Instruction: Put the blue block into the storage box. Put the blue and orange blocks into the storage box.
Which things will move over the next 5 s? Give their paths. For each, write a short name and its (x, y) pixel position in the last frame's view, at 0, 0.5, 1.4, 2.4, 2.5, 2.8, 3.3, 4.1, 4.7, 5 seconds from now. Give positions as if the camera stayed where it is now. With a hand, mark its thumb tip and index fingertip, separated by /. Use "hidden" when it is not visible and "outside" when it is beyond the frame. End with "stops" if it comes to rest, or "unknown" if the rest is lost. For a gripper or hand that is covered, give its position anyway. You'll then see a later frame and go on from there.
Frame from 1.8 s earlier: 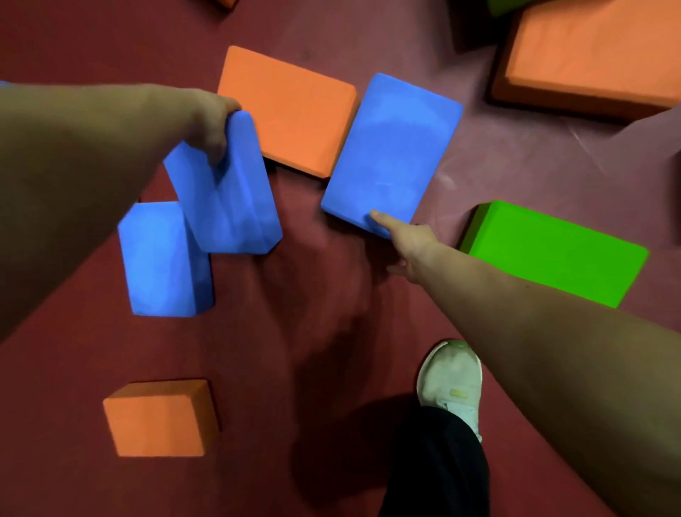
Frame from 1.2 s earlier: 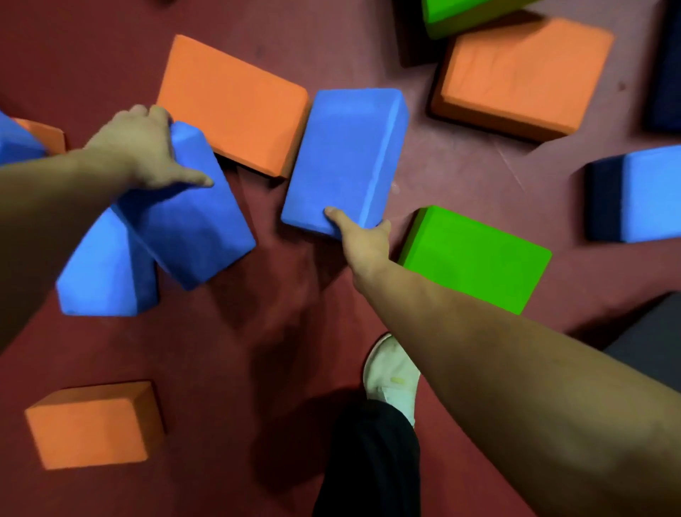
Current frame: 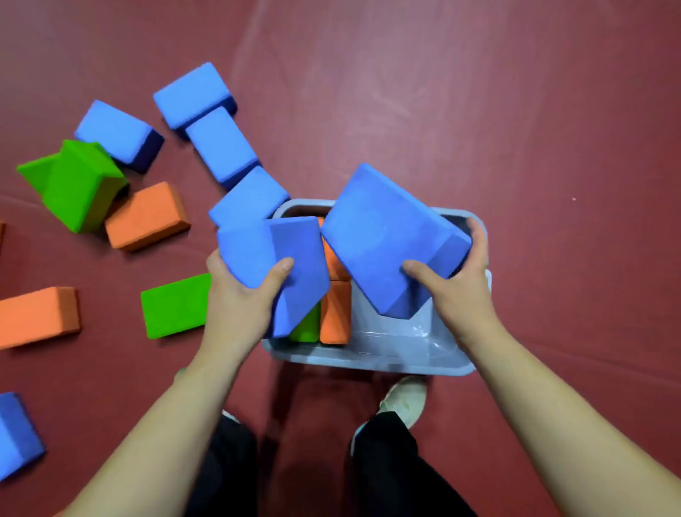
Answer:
blue foam block: (279, 267) (383, 324) (367, 313) (365, 319) stops
blue foam block: (392, 237) (446, 325) (399, 317) (396, 327) stops
blue foam block: (15, 435) (15, 435) (15, 435) (15, 435) (15, 435) (15, 435) (15, 435) outside (12, 376) (72, 321)
orange foam block: (37, 317) (37, 317) (37, 317) (37, 317) (37, 317) (37, 317) (37, 317) (37, 318) (66, 299) (154, 250)
left hand: (285, 263)/(234, 247) (403, 321)/(356, 302) (381, 324)/(354, 332) (324, 309)/(322, 316) (295, 297)/(295, 303) (117, 304)/(124, 311) outside outside outside (34, 317)/(37, 306)
right hand: (407, 267)/(463, 221) (434, 322)/(469, 308) (389, 315)/(412, 302) (366, 307)/(362, 294) (339, 308)/(331, 299) (183, 323)/(178, 317) (8, 363)/(25, 355) (28, 335)/(83, 322) (56, 314)/(101, 302) (149, 271)/(193, 262)

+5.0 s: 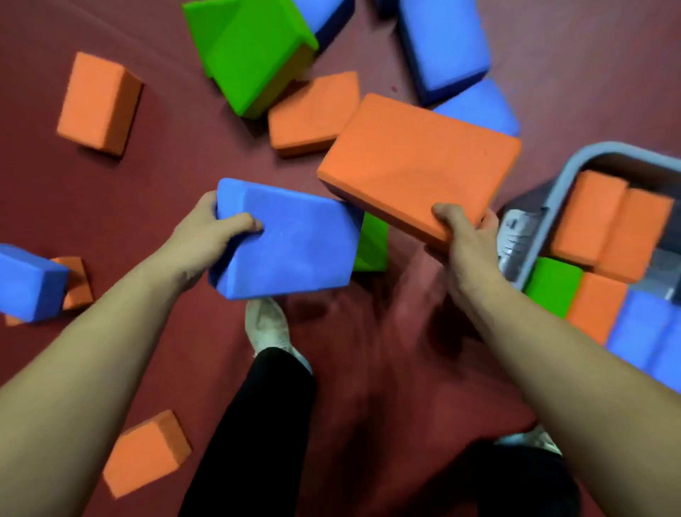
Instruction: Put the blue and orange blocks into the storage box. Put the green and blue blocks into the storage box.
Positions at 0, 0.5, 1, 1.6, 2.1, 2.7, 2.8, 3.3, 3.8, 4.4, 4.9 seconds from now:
blue foam block: (285, 239) outside outside outside (680, 247) outside stops
orange foam block: (419, 167) outside outside outside outside outside stops
green foam block: (370, 243) (370, 243) (370, 243) (370, 243) (370, 243) (370, 243) (370, 243) (351, 231) (354, 258) (400, 207) outside
blue foam block: (481, 109) (481, 109) (481, 109) (481, 109) (481, 109) (481, 109) (481, 109) (481, 109) (462, 131) (497, 156) outside
left hand: (261, 225)/(246, 206) outside outside outside outside/(650, 203) (636, 207)/(632, 175) (538, 188)/(528, 164) (377, 255)/(400, 228) (370, 254)/(366, 219) (409, 208)/(347, 197) outside
right hand: (436, 201)/(458, 201) outside outside outside outside outside outside/(659, 182) (437, 155)/(435, 177) (427, 155)/(438, 180) (561, 150)/(570, 151) outside

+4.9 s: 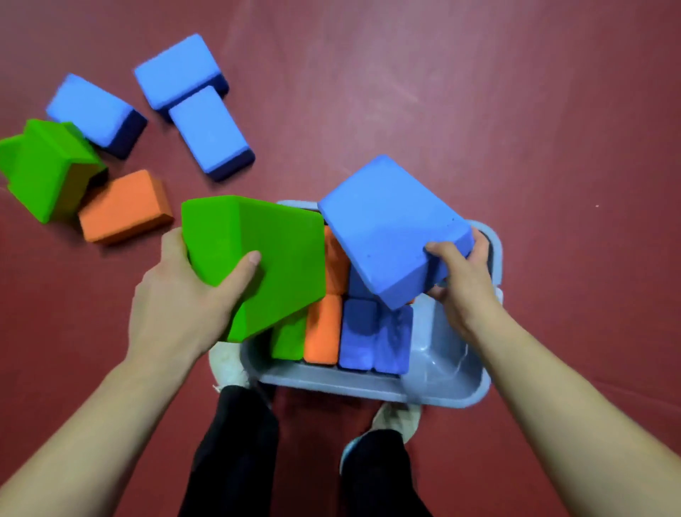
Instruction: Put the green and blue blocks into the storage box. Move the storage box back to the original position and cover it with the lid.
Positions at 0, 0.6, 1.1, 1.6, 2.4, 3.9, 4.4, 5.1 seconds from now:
blue foam block: (359, 335) (359, 335) (359, 335) (359, 335) (359, 335) (359, 332) (401, 392) hidden
blue foam block: (394, 340) (394, 340) (394, 340) (394, 340) (394, 340) (394, 337) (443, 409) hidden
blue foam block: (360, 286) (360, 286) (360, 286) (360, 286) (360, 286) (370, 264) (431, 311) hidden
orange foam block: (404, 270) (404, 270) (404, 270) (404, 270) (404, 270) (403, 267) (467, 325) hidden
green foam block: (255, 261) (455, 345) (470, 359) (451, 359) (441, 350) (433, 341) (494, 431) hidden
blue foam block: (394, 228) (519, 304) (460, 272) (462, 270) (450, 277) (444, 274) (528, 350) hidden
blue-gray storage box: (372, 307) (372, 307) (372, 307) (372, 307) (372, 307) (376, 294) (435, 362) hidden
left hand: (254, 254)/(198, 241) (492, 381)/(424, 326) (509, 377)/(439, 338) (497, 377)/(430, 350) (445, 344)/(415, 342) (285, 264)/(255, 260) (338, 302)/(300, 287) unknown
right hand: (428, 245)/(450, 225) (525, 293)/(557, 257) (444, 254)/(476, 234) (449, 252)/(477, 233) (446, 290)/(461, 269) (441, 308)/(464, 315) (509, 399)/(535, 414) unknown

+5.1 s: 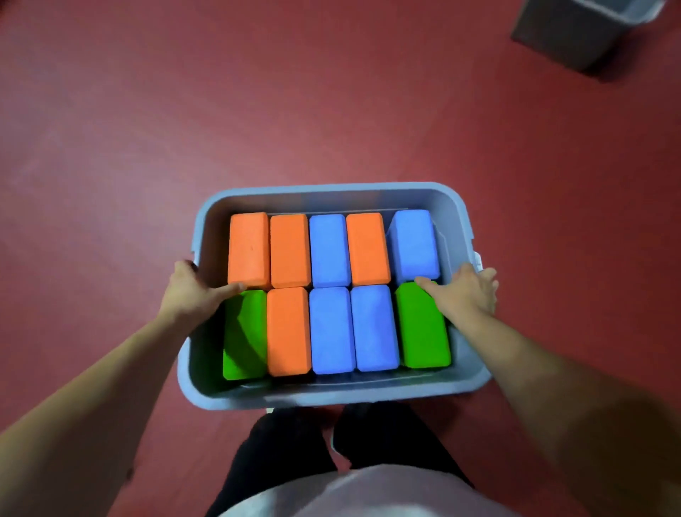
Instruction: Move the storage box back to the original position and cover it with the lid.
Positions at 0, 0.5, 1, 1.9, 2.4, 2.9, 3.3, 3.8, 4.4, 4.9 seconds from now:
blue foam block: (332, 330) (507, 131) outside outside outside outside stops
blue foam block: (375, 327) (586, 110) outside outside outside outside outside stops
blue foam block: (329, 249) (531, 64) outside outside outside outside outside stops
orange foam block: (368, 248) (563, 87) outside outside outside outside stops
green foam block: (422, 325) (590, 179) outside outside outside outside stops
blue foam block: (413, 245) (627, 94) outside outside outside outside stops
blue-gray storage box: (334, 296) (528, 107) outside outside outside outside outside outside stops
left hand: (245, 285)/(201, 275) (421, 80)/(380, 53) outside outside outside outside outside outside outside outside
right hand: (416, 276)/(455, 281) (597, 142)/(635, 169) outside outside outside outside outside outside outside outside

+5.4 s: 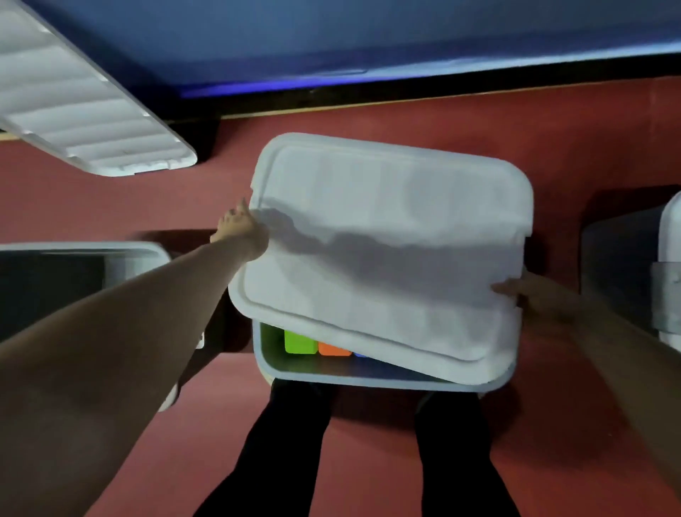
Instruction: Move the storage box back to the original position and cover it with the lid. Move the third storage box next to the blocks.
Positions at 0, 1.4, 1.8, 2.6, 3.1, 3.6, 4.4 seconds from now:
white ribbed box lid: (385, 256) (383, 285) (383, 285) (322, 255) (322, 255) (322, 255) hidden
gray storage box: (80, 293) (80, 293) (80, 293) (80, 293) (18, 337) outside hidden
left hand: (254, 221)/(233, 200) (274, 286)/(263, 286) (270, 285)/(259, 283) (61, 381)/(41, 397) (48, 389)/(59, 392) outside outside
right hand: (485, 287)/(479, 275) (503, 288)/(519, 298) (508, 291)/(521, 299) (155, 342)/(167, 337) (91, 383)/(91, 387) outside outside

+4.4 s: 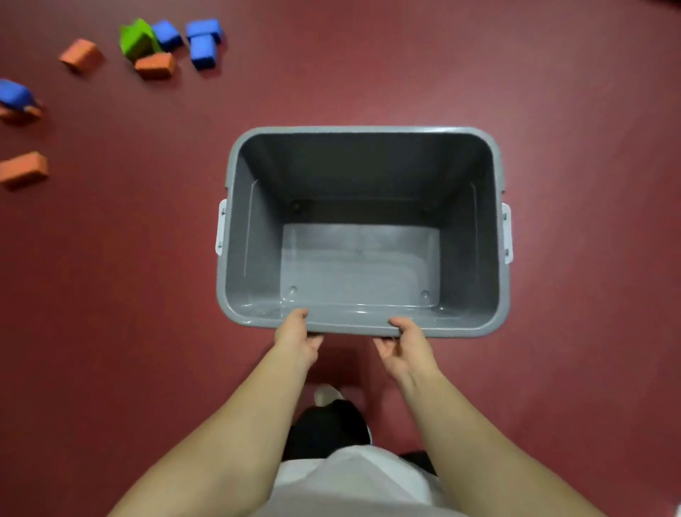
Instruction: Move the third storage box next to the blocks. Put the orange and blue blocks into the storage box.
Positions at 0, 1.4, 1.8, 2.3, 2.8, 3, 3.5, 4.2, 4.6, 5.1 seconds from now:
gray storage box: (363, 230) (65, 21) outside (17, 17) (121, 69) (143, 89) (259, 155) stops
orange foam block: (22, 168) (22, 168) (22, 168) (22, 168) (22, 168) (22, 168) (22, 168) (24, 165) (17, 159) outside
blue foam block: (14, 93) (14, 93) (14, 93) (14, 93) (14, 93) (14, 93) (14, 93) (12, 95) (9, 93) (27, 72)
left hand: (312, 313)/(310, 310) (21, 28)/(21, 35) outside outside (26, 56)/(30, 58) (62, 83)/(65, 84) (46, 101)/(53, 108) (7, 135)/(24, 144) outside/(7, 140) outside
right hand: (384, 322)/(386, 318) (58, 0)/(66, 17) outside outside (70, 51)/(67, 51) (98, 76)/(95, 76) (59, 96)/(55, 100) (3, 97)/(22, 108) outside/(9, 104) (17, 67)/(32, 77)

